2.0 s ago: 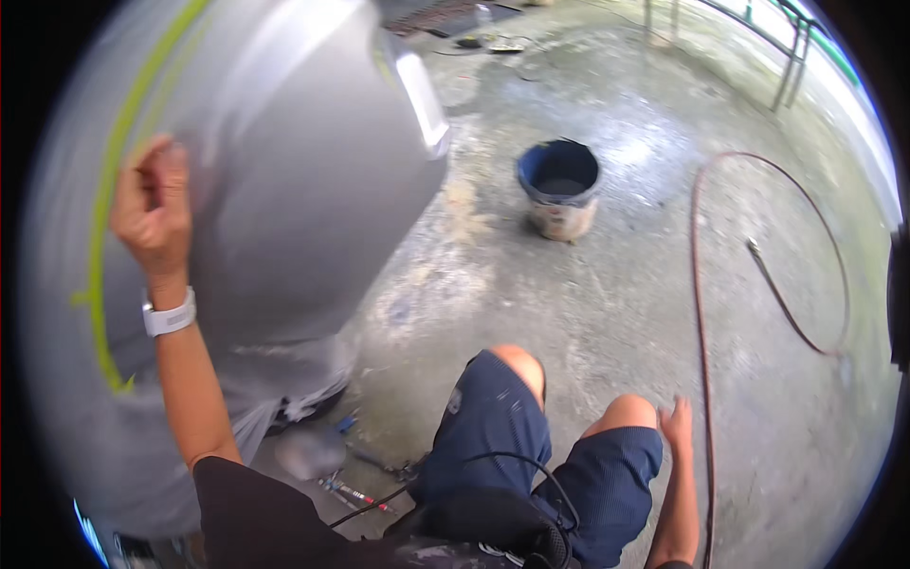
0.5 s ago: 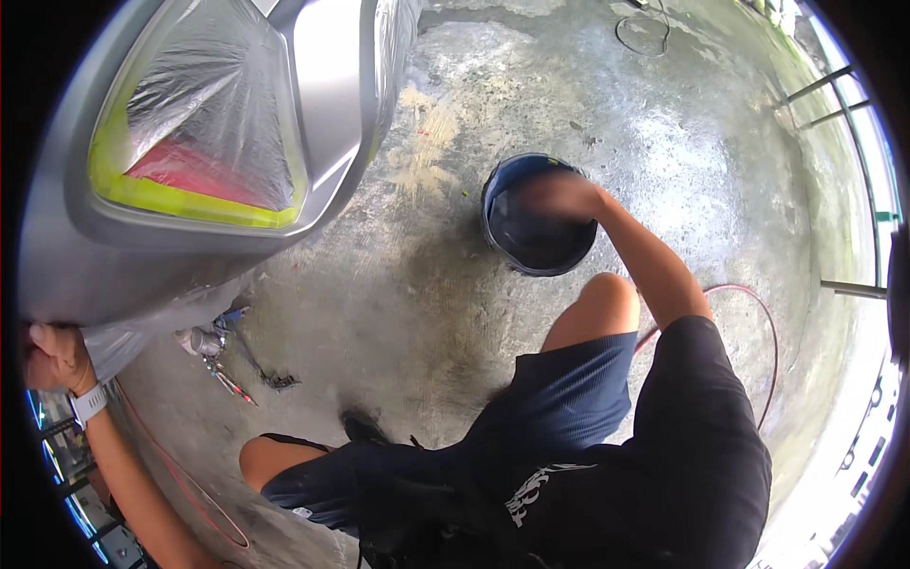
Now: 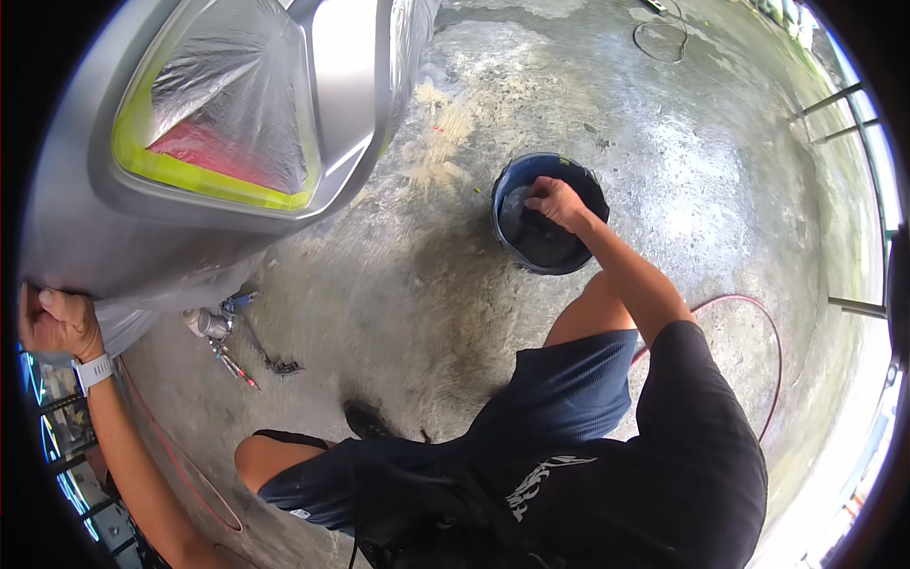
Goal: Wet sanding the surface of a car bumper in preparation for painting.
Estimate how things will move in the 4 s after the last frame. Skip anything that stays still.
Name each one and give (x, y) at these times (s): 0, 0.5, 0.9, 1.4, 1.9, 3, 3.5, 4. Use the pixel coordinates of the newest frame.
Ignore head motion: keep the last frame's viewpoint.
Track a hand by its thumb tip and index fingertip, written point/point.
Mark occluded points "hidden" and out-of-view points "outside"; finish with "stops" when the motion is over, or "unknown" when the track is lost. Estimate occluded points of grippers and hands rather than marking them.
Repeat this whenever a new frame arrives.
black and olive sandpaper sheet: (532, 216) (538, 228) (435, 310) (405, 310) (404, 307) (416, 305) (415, 298) (399, 296)
right hand: (524, 206)/(526, 197) (547, 169)/(537, 187) (459, 233)/(444, 259) (427, 304)/(429, 288) (441, 297)/(433, 288) (446, 293)/(441, 296) (459, 284)/(455, 288) (454, 283)/(449, 285)

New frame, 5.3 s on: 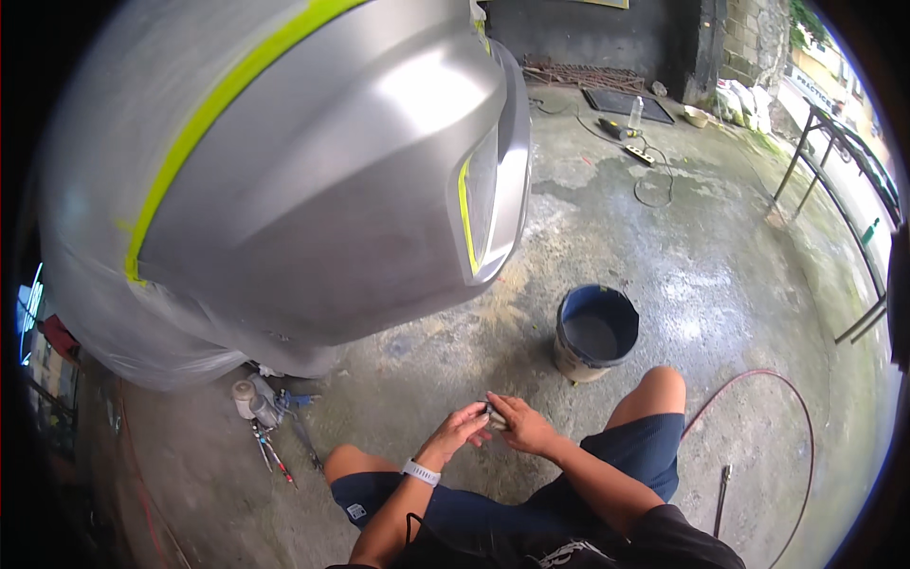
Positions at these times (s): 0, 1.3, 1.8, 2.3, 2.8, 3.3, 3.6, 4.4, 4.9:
black and olive sandpaper sheet: (495, 417) (580, 195) (474, 70) (426, 131) (476, 160) (502, 104) (470, 46) (411, 43) (468, 43)
left hand: (485, 418)/(492, 404) (418, 125)/(421, 99) (325, 138)/(322, 119) (329, 135)/(322, 121) (329, 133)/(321, 120) (323, 136)/(318, 120) stops
right hand: (500, 433)/(490, 391) (580, 198)/(581, 176) (452, 86)/(475, 44) (417, 156)/(419, 81) (440, 187)/(467, 109) (474, 147)/(498, 93) (459, 67)/(471, 28) (377, 81)/(406, 17) (442, 74)/(456, 37)

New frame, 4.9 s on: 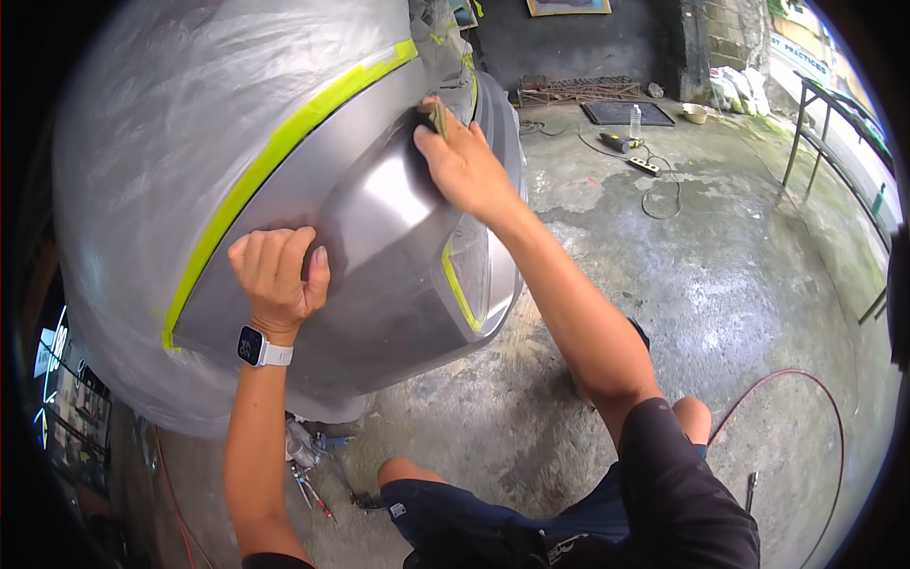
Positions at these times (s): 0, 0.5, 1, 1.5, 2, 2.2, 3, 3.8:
black and olive sandpaper sheet: (434, 122) (408, 204) (424, 213) (417, 250) (419, 327) (416, 312) (400, 214) (359, 265)
left hand: (318, 243)/(309, 229) (310, 239)/(303, 224) (378, 415)/(371, 407) (462, 468)/(455, 458) (463, 472)/(457, 463) (466, 471)/(459, 463) (467, 469)/(460, 461) (469, 465)/(464, 455)
right hand: (413, 162)/(424, 114) (409, 252)/(387, 187) (430, 251)/(403, 188) (421, 308)/(393, 254) (440, 347)/(394, 321) unknown

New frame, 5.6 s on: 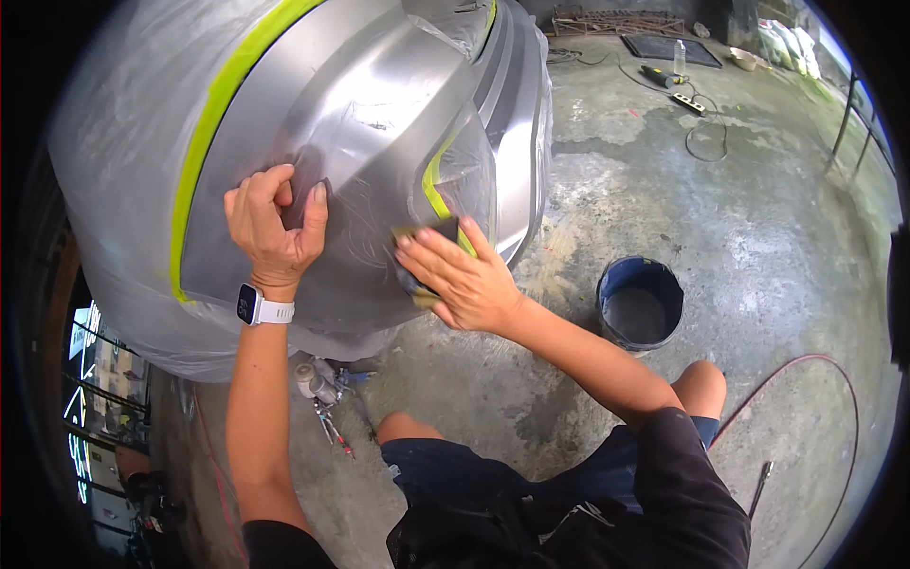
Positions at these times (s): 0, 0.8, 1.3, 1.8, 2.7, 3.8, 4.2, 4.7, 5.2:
black and olive sandpaper sheet: (425, 259) (436, 237) (400, 257) (422, 226) (434, 309) (614, 299) (631, 300) (647, 302) (586, 133)
left hand: (316, 179)/(294, 162) (358, 314)/(352, 314) (485, 405)/(479, 399) (489, 411)/(484, 402) (500, 418)/(496, 406) (354, 311)/(351, 300) (336, 127)/(318, 98) (350, 129)/(339, 113) (352, 132)/(354, 119)
right hand: (420, 290)/(391, 241) (441, 271)/(386, 232) (412, 278)/(348, 264) (445, 281)/(392, 262) (459, 316)/(427, 307) (611, 311)/(607, 281) (618, 323)/(619, 314) (640, 302)/(637, 303) (597, 164)/(587, 129)

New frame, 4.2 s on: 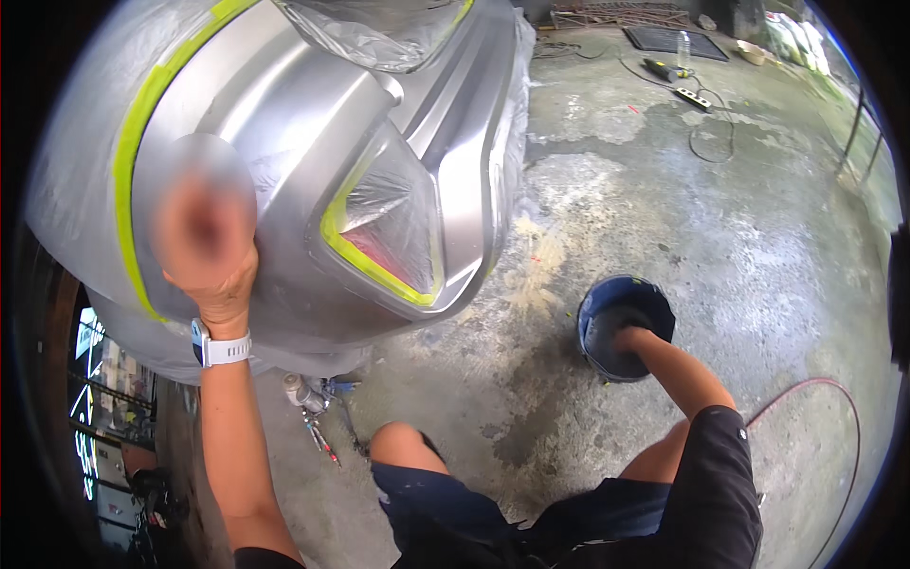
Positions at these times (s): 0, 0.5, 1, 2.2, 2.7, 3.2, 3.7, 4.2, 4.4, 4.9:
black and olive sandpaper sheet: (616, 324) (638, 321) (541, 145) (335, 52) (276, 68) (319, 83) (376, 120) (360, 50) (341, 89) (345, 91)
left hand: (236, 182)/(203, 163) (245, 185)/(222, 176) (247, 188)/(238, 180) (243, 117)/(229, 116) (242, 121)/(228, 125) (245, 119)/(232, 121) (245, 117)/(230, 123) (246, 120)/(235, 121) (250, 117)/(240, 116) (259, 112)/(248, 112)
right hand: (609, 340)/(610, 329) (629, 322)/(627, 322) (555, 184)/(542, 139) (336, 62)/(324, 78) (315, 87)/(271, 97) (345, 96)/(302, 98) (378, 108)/(331, 117) (369, 69)/(338, 59) (368, 112)/(316, 85) (371, 117)/(310, 89)

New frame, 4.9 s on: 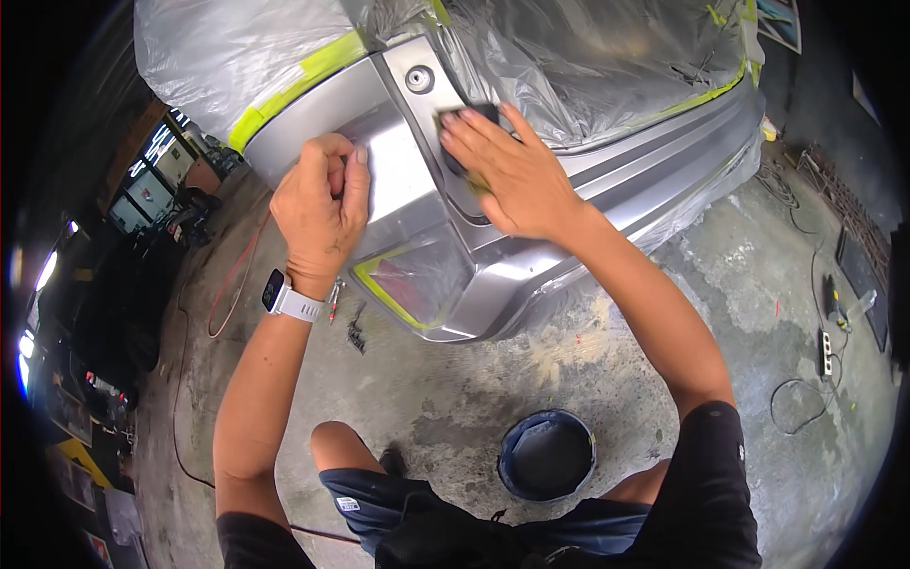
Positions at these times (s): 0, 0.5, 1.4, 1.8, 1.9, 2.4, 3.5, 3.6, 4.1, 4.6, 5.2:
black and olive sandpaper sheet: (469, 142) (457, 185) (371, 262) (590, 271) (625, 323) hidden (617, 218) (560, 250) (557, 268) (573, 260) (670, 188)
left hand: (360, 147)/(347, 148) (363, 146)/(347, 148) (327, 144)/(309, 151) (398, 203)/(386, 168) (406, 222)/(417, 183) (392, 215)/(414, 173) (393, 217)/(405, 172) (391, 216)/(402, 172) (392, 217)/(405, 170) (396, 223)/(412, 173) (570, 289)/(552, 223)
right hand: (478, 179)/(436, 125) (466, 218)/(444, 169) (373, 303)/(354, 238) (571, 294)/(593, 236) (605, 346)/(625, 297) (546, 467)/(551, 455) (601, 227)/(602, 191) (572, 266)/(564, 225) (560, 290)/(561, 243) (572, 288)/(576, 237) (675, 199)/(665, 170)

